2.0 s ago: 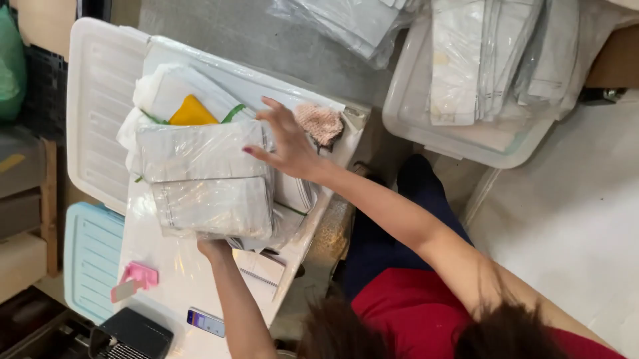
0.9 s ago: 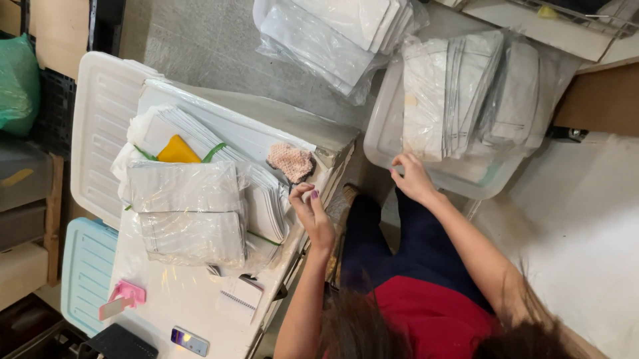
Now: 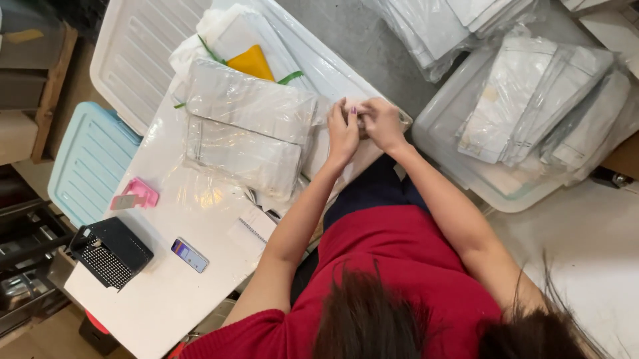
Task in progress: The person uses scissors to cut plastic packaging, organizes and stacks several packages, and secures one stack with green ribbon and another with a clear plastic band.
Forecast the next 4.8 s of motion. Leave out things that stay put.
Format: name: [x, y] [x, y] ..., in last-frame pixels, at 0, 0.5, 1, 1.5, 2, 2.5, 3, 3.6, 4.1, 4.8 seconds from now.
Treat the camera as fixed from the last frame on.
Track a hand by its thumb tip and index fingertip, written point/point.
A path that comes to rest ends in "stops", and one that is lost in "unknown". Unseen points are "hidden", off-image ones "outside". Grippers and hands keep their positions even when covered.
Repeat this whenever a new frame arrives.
pink knitted cloth: [357, 116] [366, 123] [365, 126] [362, 120] [362, 121] [361, 122] [375, 126] [375, 126] hidden hidden
left hand: [355, 110]/[347, 100] [361, 115]/[358, 103] [364, 121]/[371, 106] [360, 134]/[365, 128] [364, 145]/[365, 143] [374, 185]/[376, 180] [433, 166]/[434, 152] [505, 194]/[511, 193] [447, 289]/[443, 287] [413, 291]/[411, 286]
right hand: [362, 116]/[358, 103] [367, 122]/[366, 108] [363, 146]/[365, 128] [374, 141]/[368, 138] [389, 139]/[375, 139] [379, 139]/[368, 146] [454, 139]/[443, 138] [511, 263]/[518, 254] [381, 296]/[386, 294] [310, 264]/[313, 262]

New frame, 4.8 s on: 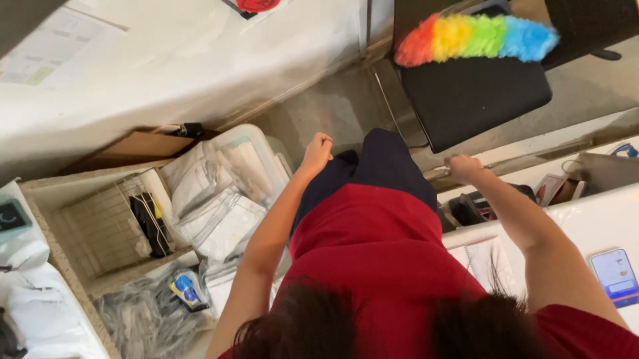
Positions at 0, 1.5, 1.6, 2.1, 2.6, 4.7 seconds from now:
left hand: [328, 142]/[331, 141] [390, 105]/[392, 110] [412, 105]/[413, 107] [481, 146]/[470, 148] [436, 110]/[429, 113] outside
right hand: [451, 172]/[448, 168] [497, 173]/[500, 173] [500, 183]/[504, 183] [467, 177]/[474, 180] [440, 107]/[445, 99] [550, 151]/[547, 146]

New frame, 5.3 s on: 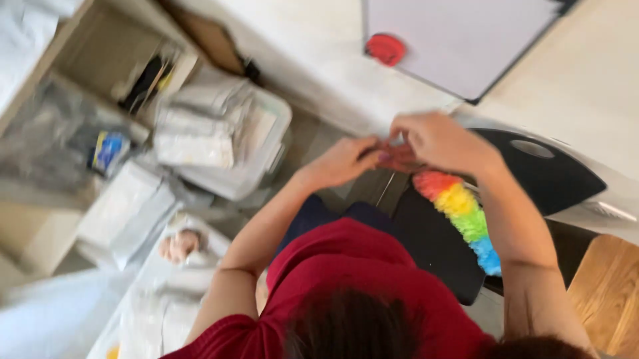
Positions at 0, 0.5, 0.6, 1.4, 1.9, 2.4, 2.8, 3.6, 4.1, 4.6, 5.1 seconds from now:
clear plastic package of flat white bags: [160, 324] [160, 324] [160, 324] [160, 324] [160, 324] [193, 349] [165, 358] [178, 350] [196, 355] outside outside
red-handled scissors: [397, 157] [197, 158] [181, 175] [125, 220] [114, 221] [117, 276] [88, 293] [116, 259] [101, 260] [82, 245] [118, 179]
left hand: [383, 156]/[380, 156] [191, 162]/[199, 162] [160, 177]/[165, 171] [138, 263]/[137, 260] [126, 292]/[118, 297] outside [154, 307]/[137, 327] [145, 300]/[125, 308] [143, 297]/[135, 302] [127, 294]/[123, 299] [141, 213]/[134, 214]
right hand: [411, 139]/[390, 135] [219, 153]/[196, 150] [212, 168]/[187, 160] [134, 224]/[151, 223] [121, 222]/[142, 224] [133, 289]/[133, 276] [106, 298]/[97, 295] [123, 260]/[140, 257] [105, 266]/[123, 265] [84, 252]/[104, 250] [124, 187]/[134, 187]

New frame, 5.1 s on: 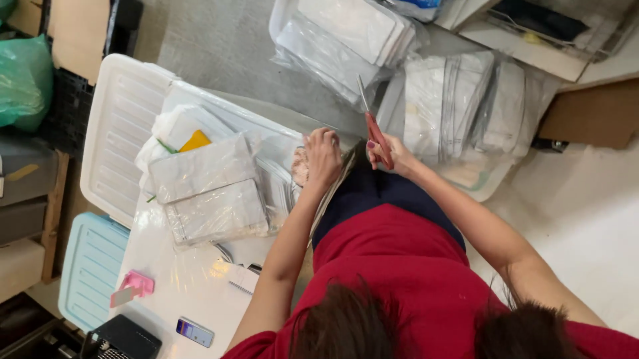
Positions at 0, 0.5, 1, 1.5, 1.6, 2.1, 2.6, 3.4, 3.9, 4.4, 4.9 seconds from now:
red-handled scissors: [373, 128] [391, 136] [401, 132] [515, 164] [512, 165] [509, 159] [502, 165] [440, 133] [437, 94] [434, 91] [437, 73]
translucent lidded storage bin: [454, 140] [454, 140] [454, 140] [450, 124] [449, 124] [448, 119] [459, 115] [448, 105] stops
large plastic package of fanned white bags: [469, 108] [469, 108] [469, 108] [467, 98] [464, 100] [462, 97] [469, 99] [456, 80] stops
left hand: [338, 143]/[335, 136] [357, 143]/[355, 139] [359, 143]/[356, 135] [434, 107]/[405, 113] [439, 104]/[409, 108] [439, 102]/[415, 102] [425, 99]/[403, 107] [349, 106]/[353, 107] [335, 141]/[339, 141] [354, 121]/[357, 119] [367, 105]/[369, 105]
right hand: [364, 144]/[366, 148] [385, 148]/[388, 152] [389, 136]/[397, 135] [523, 140]/[510, 154] [522, 143]/[507, 152] [498, 149]/[502, 150] [498, 148]/[497, 162] [423, 134]/[432, 144] [421, 104]/[435, 109] [419, 101]/[437, 104] [421, 84]/[439, 85]

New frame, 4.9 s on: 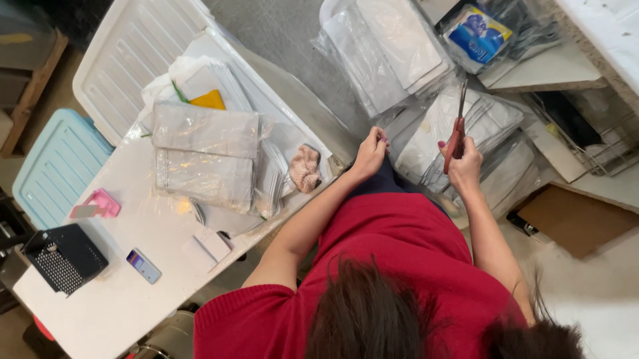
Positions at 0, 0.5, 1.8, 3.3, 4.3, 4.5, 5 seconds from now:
clear plastic package of flat white bags: [206, 155] [206, 155] [200, 154] [208, 3] stops
red-handled scissors: [457, 132] [393, 154] [306, 76] outside stops
left hand: [383, 139]/[385, 139] [275, 152]/[269, 143] [212, 144]/[229, 154] outside outside outside outside
right hand: [438, 141]/[454, 149] [385, 163]/[394, 159] [305, 102]/[307, 93] outside outside outside outside

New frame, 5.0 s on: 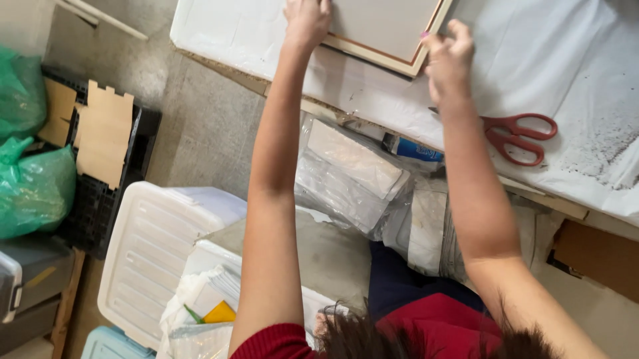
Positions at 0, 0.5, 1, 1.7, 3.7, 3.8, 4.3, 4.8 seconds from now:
stack of picture frames with white paper: [384, 25] [405, 18] [393, 9] [394, 5] outside outside hidden hidden
left hand: outside [316, 6]/outside outside outside [271, 26]/[271, 18] [269, 27]/[269, 19] [425, 209]/[423, 205] [405, 251]/[402, 250]
right hand: [425, 32]/[451, 19] outside [433, 17]/[457, 9] outside outside/[339, 13] [354, 73]/[348, 82] [445, 238]/[441, 235] [425, 249]/[421, 245]

